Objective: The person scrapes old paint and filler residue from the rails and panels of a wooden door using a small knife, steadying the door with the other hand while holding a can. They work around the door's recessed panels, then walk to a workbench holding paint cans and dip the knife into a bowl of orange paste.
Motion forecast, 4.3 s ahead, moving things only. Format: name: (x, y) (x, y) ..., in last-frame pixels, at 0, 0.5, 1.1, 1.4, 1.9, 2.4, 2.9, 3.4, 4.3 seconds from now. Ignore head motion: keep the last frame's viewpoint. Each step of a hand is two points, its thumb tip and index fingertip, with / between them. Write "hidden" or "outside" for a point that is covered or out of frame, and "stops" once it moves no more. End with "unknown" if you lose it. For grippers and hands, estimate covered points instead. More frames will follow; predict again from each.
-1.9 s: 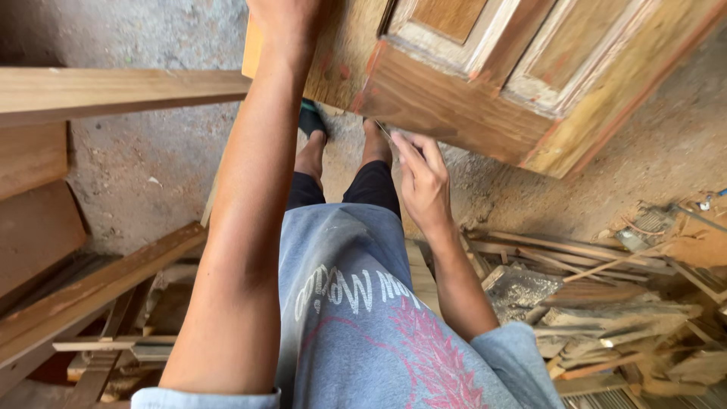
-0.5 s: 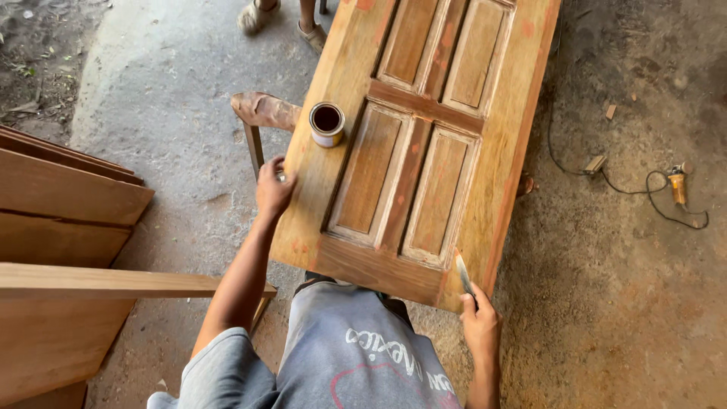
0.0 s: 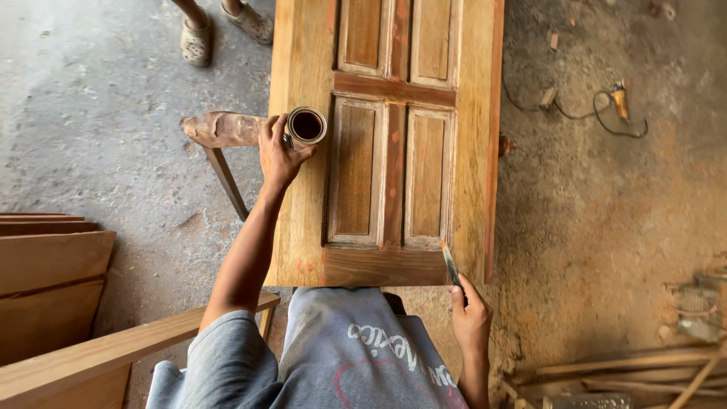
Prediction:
small knife: (452, 269) (411, 238) (379, 247) (386, 253) (428, 251) (464, 233) (465, 251) (395, 206) (349, 166)
open yellow tin can: (306, 127) (336, 203) (363, 238) (357, 236) (310, 220) (295, 224) (290, 184) (295, 174) (295, 174)
round metal can lid: (286, 139) hidden hidden hidden hidden hidden hidden (293, 205) (294, 209)
left hand: (312, 148)/(286, 113) (339, 222)/(322, 186) (362, 266)/(366, 223) (351, 268)/(356, 224) (316, 238)/(290, 205) (308, 246)/(274, 213) (304, 204)/(270, 173) (307, 199)/(268, 182) (310, 204)/(271, 185)
right hand: (455, 288)/(459, 274) (423, 257)/(427, 243) (383, 250)/(382, 242) (405, 260)/(402, 250) (451, 266)/(449, 257) (459, 255)/(463, 248) (461, 268)/(465, 254) (404, 218)/(400, 203) (361, 175)/(351, 165)

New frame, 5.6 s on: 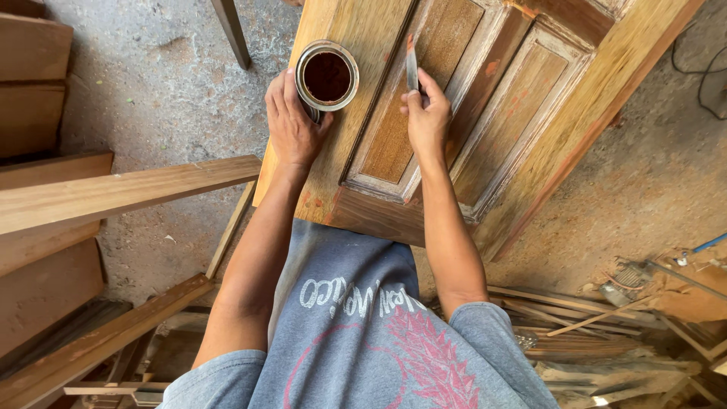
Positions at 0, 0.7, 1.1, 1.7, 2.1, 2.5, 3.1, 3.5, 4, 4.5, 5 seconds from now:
small knife: (412, 70) (404, 43) (405, 56) (399, 47) (407, 55) (409, 42) (410, 36) (411, 41) (420, 127) (484, 227) (500, 263)
round metal can lid: (312, 112) (311, 110) (311, 109) (312, 109) (313, 107) (314, 107) (315, 108) (314, 108) (314, 106) (303, 95) (243, 95)
right hand: (410, 83)/(416, 59) (403, 68)/(409, 40) (396, 75)/(409, 49) (389, 69)/(401, 44) (404, 76)/(414, 52) (410, 63)/(411, 37) (415, 56)/(414, 30) (419, 62)/(420, 39) (429, 142)/(429, 124) (481, 240)/(489, 228) (496, 276)/(504, 265)

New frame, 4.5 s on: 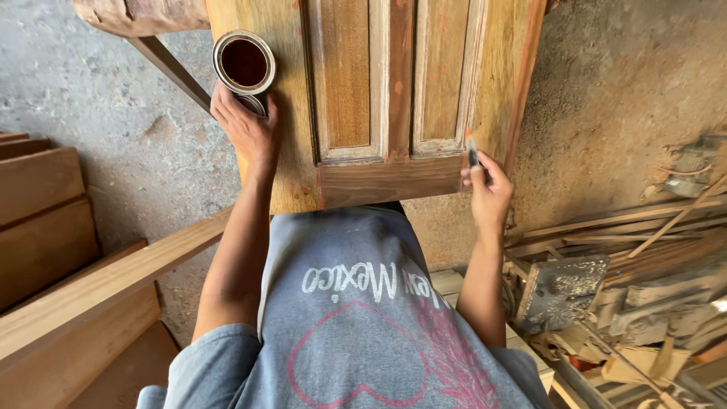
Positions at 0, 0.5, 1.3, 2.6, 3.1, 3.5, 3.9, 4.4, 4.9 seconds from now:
small knife: (473, 155) (509, 184) (527, 193) (499, 193) (472, 200) (449, 206) (308, 190) (309, 184) (317, 199)
round metal can lid: (251, 105) (201, 127) hidden (298, 224) (278, 215) (264, 253) (252, 287) (270, 294) (273, 298)
left hand: (270, 96)/(219, 76) (214, 110)/(173, 98) (314, 248)/(290, 240) (315, 214)/(304, 213) (286, 204)/(279, 191) (274, 201)/(280, 195) (256, 270)/(250, 268) (277, 279)/(267, 277) (279, 284)/(270, 285)
right hand: (476, 167)/(478, 153) (510, 198)/(513, 184) (528, 204)/(529, 192) (496, 206)/(493, 199) (440, 277)/(438, 277) (449, 213)/(446, 208) (320, 194)/(308, 187) (320, 192)/(307, 186) (327, 205)/(310, 200)

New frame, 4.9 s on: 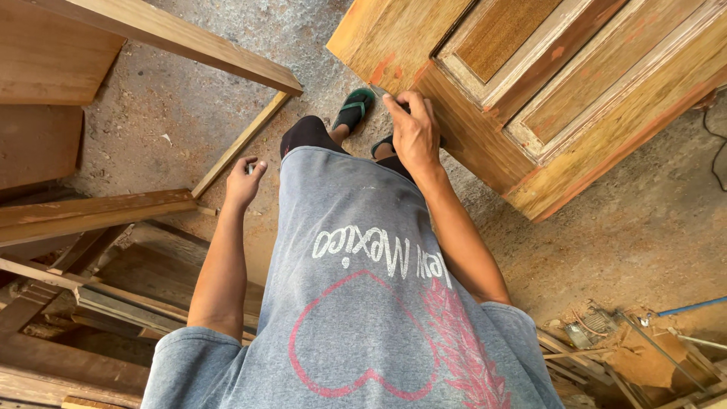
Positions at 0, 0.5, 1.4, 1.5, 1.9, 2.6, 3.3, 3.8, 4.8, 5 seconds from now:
small knife: (393, 100) (389, 93) (392, 80) (381, 90) (389, 99) (378, 82) (366, 64) (384, 56) (376, 68) (375, 64)
round metal can lid: (250, 168) (255, 168) (256, 169) (256, 170) (256, 177) (262, 178) (262, 184) (275, 209) (272, 206) (270, 199)
left hand: (268, 160)/(255, 155) (272, 158)/(261, 152) (272, 160)/(261, 156) (273, 159)/(261, 155) (273, 167)/(262, 163) (279, 168)/(269, 164) (275, 170)/(266, 167) (285, 193)/(276, 192) (282, 190)/(274, 190) (281, 185)/(272, 183)
right hand: (395, 115)/(386, 95) (400, 108)/(389, 89) (402, 100)/(395, 81) (395, 108)/(387, 89) (401, 112)/(389, 93) (414, 85)/(408, 64) (388, 76)/(370, 62) (397, 61)/(377, 53) (387, 80)/(369, 64) (389, 81)/(367, 61)

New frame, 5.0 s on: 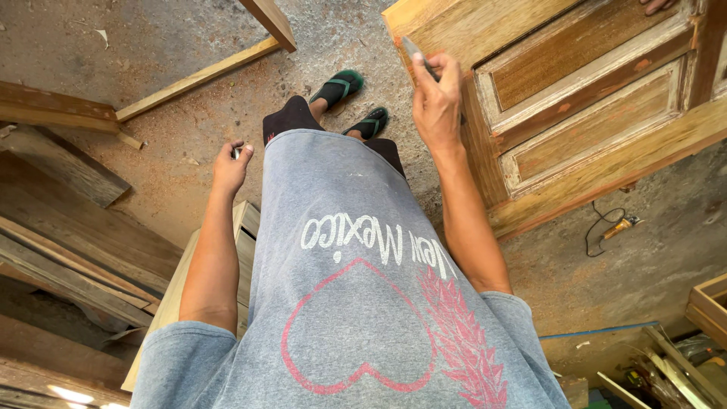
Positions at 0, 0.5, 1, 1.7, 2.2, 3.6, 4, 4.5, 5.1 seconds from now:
small knife: (415, 53) (404, 58) (413, 57) (417, 52) (413, 53) (482, 191) (427, 303) (447, 319) (551, 269)
round metal can lid: (236, 152) (237, 148) (236, 154) (232, 144) (231, 152) (364, 85) (423, 106) (482, 127) (540, 147)
left hand: (255, 140)/(243, 135) (255, 135)/(243, 130) (255, 140)/(244, 136) (251, 131)/(239, 126) (251, 138)/(239, 133) (381, 93)/(381, 77) (524, 179)/(535, 159) (548, 187)/(568, 155) (545, 165)/(542, 136)
right hand: (420, 75)/(409, 47) (408, 81)/(406, 60) (428, 85)/(423, 62) (428, 71)/(418, 50) (429, 68)/(414, 50) (482, 196)/(488, 189) (438, 292)/(429, 292) (455, 316)/(446, 307) (494, 294)/(489, 292)

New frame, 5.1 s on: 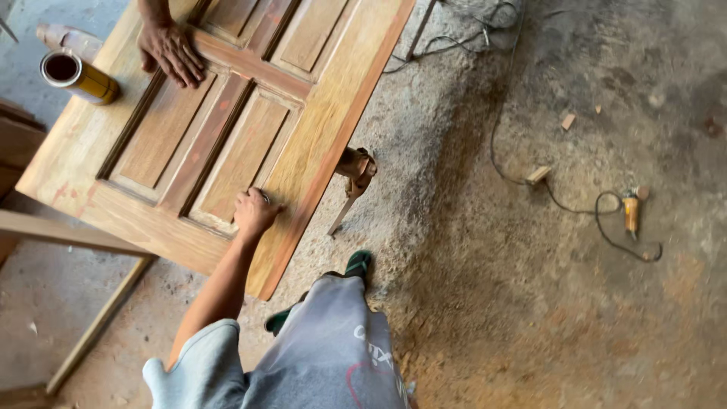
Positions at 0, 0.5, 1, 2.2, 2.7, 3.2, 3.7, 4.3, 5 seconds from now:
small knife: (401, 291) (440, 179) (350, 100) (320, 102) (307, 103) (321, 109) (355, 63) (355, 55) (351, 52)
round metal can lid: (262, 198) (262, 204) (255, 182) (261, 175) stops
left hand: (287, 207)/(258, 191) (282, 201)/(257, 197) (259, 168)/(238, 167) (268, 167)/(249, 163) (268, 166)/(248, 162) (267, 168)/(248, 164) (267, 169)/(249, 164) stops
right hand: (413, 367)/(409, 370) (442, 185)/(442, 176) (368, 107)/(357, 98) (341, 107)/(323, 101) (320, 103)/(307, 100) (328, 106)/(321, 104) (365, 67)/(356, 58) (362, 61)/(356, 47) (357, 59)/(351, 44)

